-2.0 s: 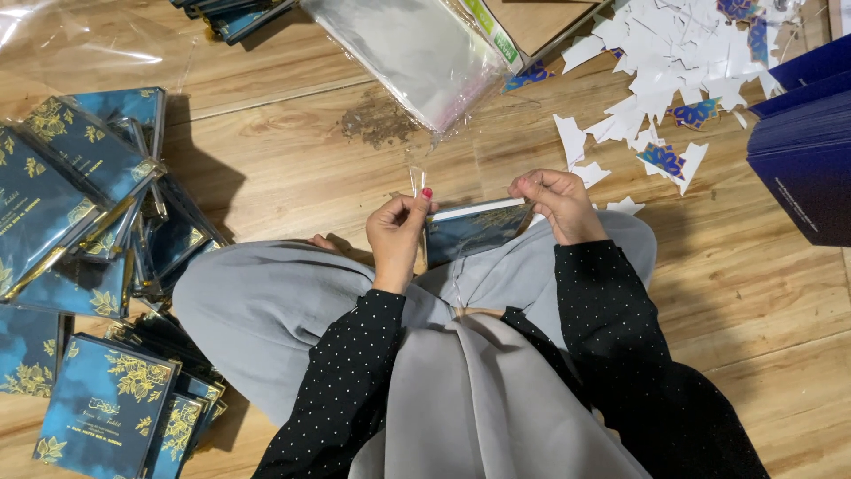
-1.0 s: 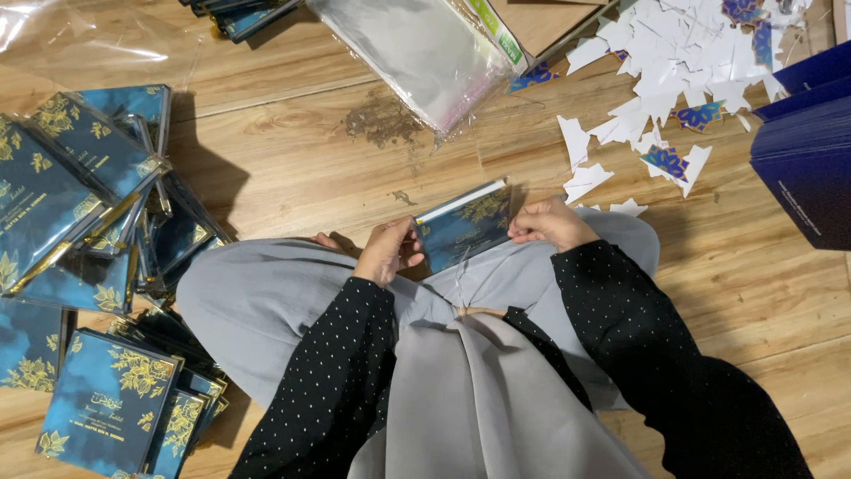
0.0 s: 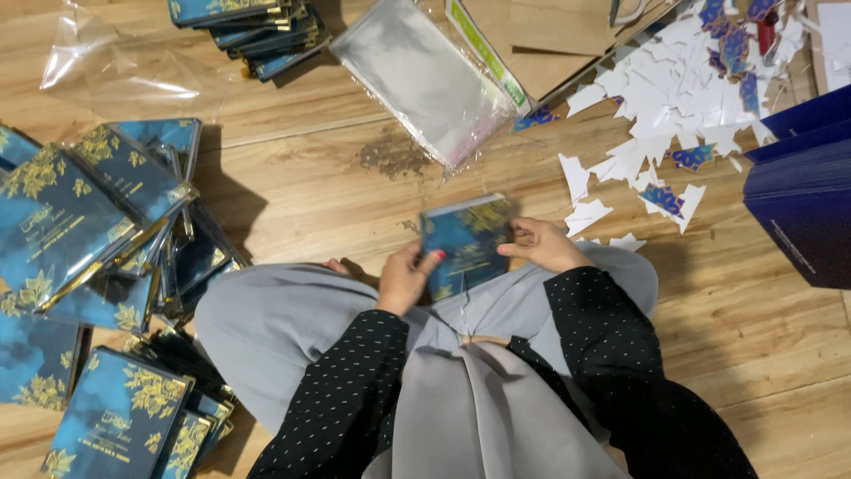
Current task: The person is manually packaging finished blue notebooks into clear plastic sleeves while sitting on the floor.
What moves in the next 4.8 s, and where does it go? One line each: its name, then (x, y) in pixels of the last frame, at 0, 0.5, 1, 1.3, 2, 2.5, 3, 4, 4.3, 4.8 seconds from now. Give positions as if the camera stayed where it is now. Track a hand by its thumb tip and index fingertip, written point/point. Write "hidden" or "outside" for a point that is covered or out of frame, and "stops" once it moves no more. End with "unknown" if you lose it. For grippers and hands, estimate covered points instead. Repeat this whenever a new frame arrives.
blue notebook in clear sleeve: (468, 243) (297, 227) (37, 201) stops
blue notebook with gold tassel: (223, 7) (223, 7) (223, 7) (223, 7) (223, 7) (223, 7) outside (292, 120) (364, 148) (484, 205)
clear plastic sleeve: hidden hidden (422, 77) (478, 110) (418, 159) (416, 140) (387, 150) (410, 166) (392, 209) (315, 179)
right hand: (497, 249)/(503, 228) (486, 156)/(491, 133) (498, 149)/(508, 151) (558, 105)/(558, 112) (488, 170)/(485, 164) (482, 199)/(479, 196) (460, 191)/(462, 198) (437, 220)/(426, 210) (465, 221)/(451, 211) (501, 191)/(508, 183)

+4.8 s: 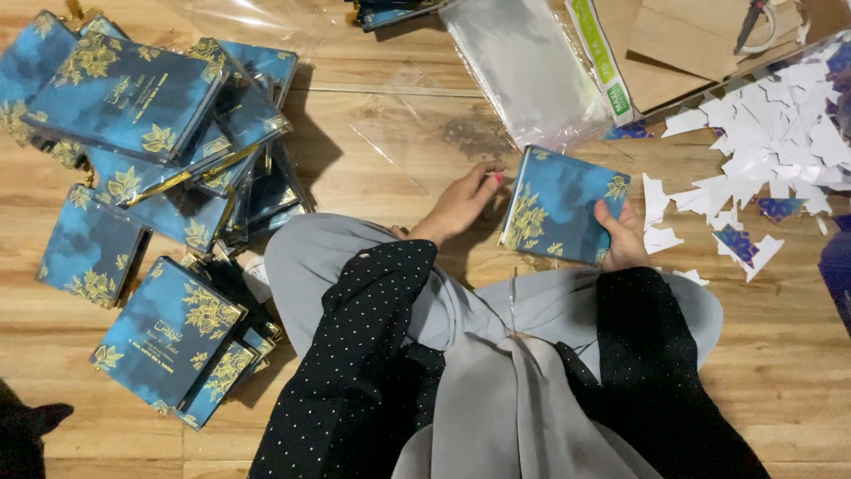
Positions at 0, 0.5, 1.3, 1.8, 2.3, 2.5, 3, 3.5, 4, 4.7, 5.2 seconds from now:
blue notebook with gold tassel: (565, 206) (601, 191) (566, 213) (552, 215) (511, 151) (519, 163) (563, 190) (524, 205) (542, 258) (544, 235) (525, 224)
clear plastic sleeve: (425, 140) (434, 131) (447, 126) stops
left hand: (504, 185)/(504, 170) (481, 209)/(477, 183) (526, 203)/(522, 184) (506, 196)/(512, 187) (483, 164)/(473, 151) (487, 168)/(478, 153) (491, 182)/(476, 156) (501, 185)/(472, 149) (515, 220)/(518, 214) (509, 200)/(504, 187) (472, 178)/(476, 192)
right hand: (593, 196)/(599, 189) (640, 197)/(641, 195) (606, 210)/(617, 194) (571, 276)/(548, 263) (598, 235)/(611, 211) (595, 209)/(642, 178) (594, 217)/(601, 213) (540, 245)/(544, 241) (597, 278)/(573, 240) (560, 286)/(554, 232) (546, 279)/(508, 220)

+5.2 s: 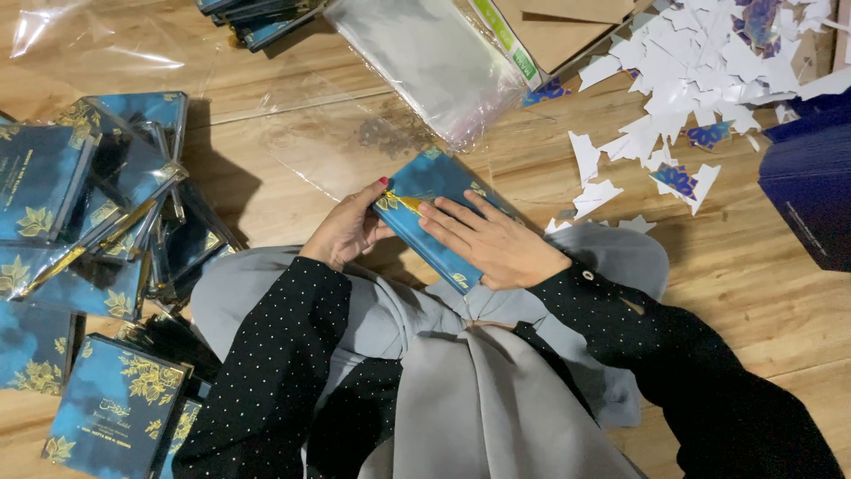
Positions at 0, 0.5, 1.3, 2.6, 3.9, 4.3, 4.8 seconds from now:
blue notebook with gold tassel: (449, 217) (444, 172) (487, 179) (473, 201) (490, 179) (483, 172) (549, 130)
clear plastic sleeve: (335, 137) (335, 137) (335, 137) (324, 151) (336, 138) (321, 146) (403, 195)
left hand: (388, 182)/(400, 193) (402, 189)/(404, 170) (422, 197)/(418, 175) (397, 192)/(381, 185) (368, 150)/(379, 107) (362, 151)/(355, 126) (413, 193)/(415, 186)
right hand: (481, 267)/(422, 220) (488, 215)/(505, 213) (483, 198)/(490, 201) (462, 210)/(469, 226) (476, 194)/(483, 209) (474, 186)/(479, 198) (527, 167)/(540, 158)

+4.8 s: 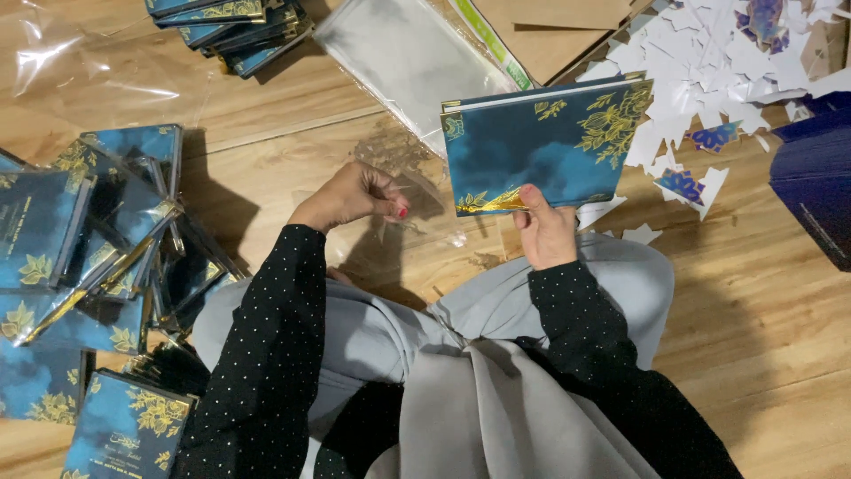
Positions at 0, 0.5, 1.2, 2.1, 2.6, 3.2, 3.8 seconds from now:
blue notebook with gold tassel: (543, 146) (529, 157) (508, 180) (499, 187) (497, 196) (485, 188) (477, 189)
clear plastic sleeve: (392, 224) (403, 253) (397, 258) (391, 258) (391, 258) (382, 243) (366, 240)
left hand: (406, 216)/(408, 208) (430, 227)/(427, 214) (413, 208)/(430, 209) (414, 222)/(423, 178) (416, 215)/(423, 182) (391, 191)/(394, 162) (387, 189)/(388, 167)
right hand: (521, 184)/(534, 174) (513, 199)/(531, 180) (504, 221)/(518, 205) (502, 226)/(516, 201) (495, 229)/(514, 204) (486, 222)/(498, 209) (478, 221)/(490, 213)

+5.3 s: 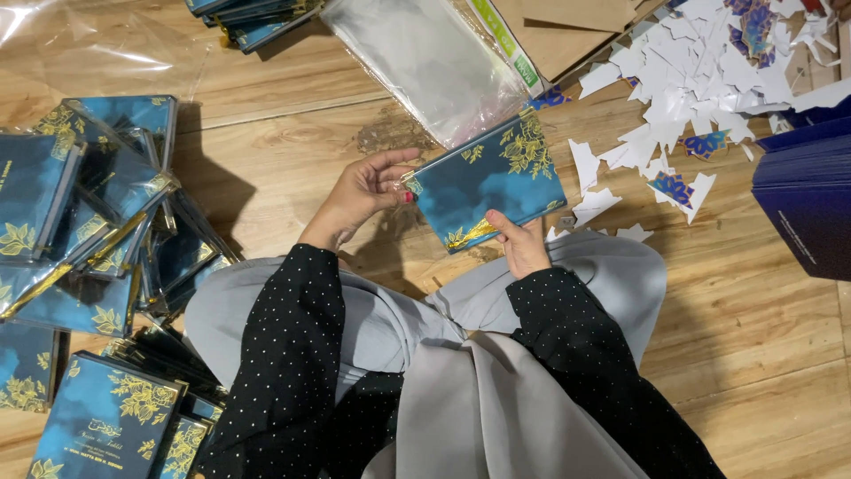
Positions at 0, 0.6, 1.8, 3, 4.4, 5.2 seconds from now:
blue notebook with gold tassel: (485, 180) (494, 176) (504, 179) (446, 150) (445, 142) (488, 159)
clear plastic sleeve: (382, 229) (385, 229) (400, 240) (419, 253) (434, 240) (436, 227)
left hand: (414, 202)/(415, 153) (419, 189)/(419, 150) (432, 204)/(432, 179) (411, 184)/(407, 157) (409, 185)/(404, 156) (442, 187)/(438, 145)
right hand: (486, 213)/(498, 194) (500, 211)/(506, 189) (509, 215)/(518, 187) (480, 224)/(484, 210) (506, 184)/(504, 186) (509, 179)/(519, 160)

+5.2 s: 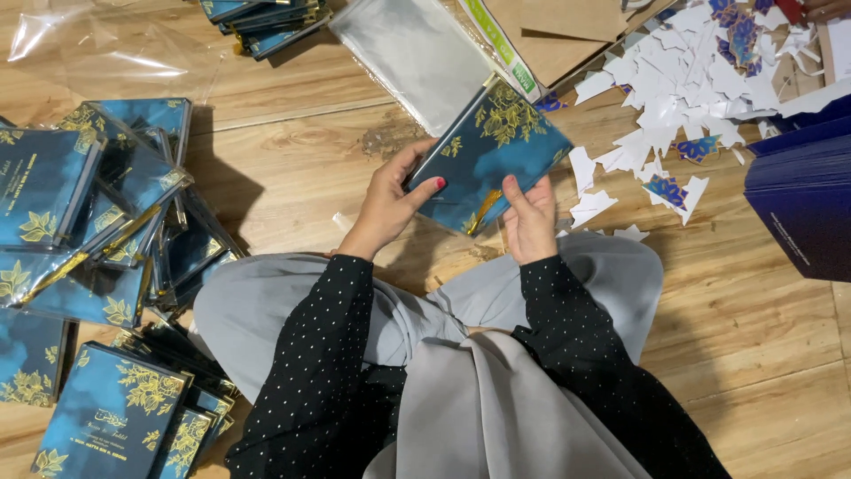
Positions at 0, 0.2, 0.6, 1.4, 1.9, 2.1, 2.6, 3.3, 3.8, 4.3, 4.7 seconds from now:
blue notebook with gold tassel: (488, 154) (499, 171) (512, 165) (493, 182) (464, 186) (465, 197) (481, 230) (469, 181) (479, 174) (469, 184) (466, 215)
clear plastic sleeve: (439, 220) (452, 218) (465, 202) (464, 159) (455, 157) (462, 173) (474, 208) (458, 164) (466, 159) (458, 170) (462, 203)
left hand: (445, 179)/(440, 140) (461, 191)/(452, 132) (458, 202)/(459, 180) (454, 121)/(367, 80) (420, 168)/(420, 165) (433, 172)/(431, 165) (451, 217)/(451, 215) (445, 191)/(443, 185) (434, 190)/(431, 177) (448, 186)/(447, 188) (440, 210)/(438, 221)
right hand: (508, 174)/(518, 156) (529, 185)/(529, 170) (546, 191)/(546, 180) (513, 212)/(515, 189) (494, 212)/(512, 201) (520, 177)/(520, 161) (508, 211)/(513, 209) (505, 222)/(504, 219) (514, 216)/(512, 213) (513, 219)/(506, 223) (506, 227)/(525, 177)

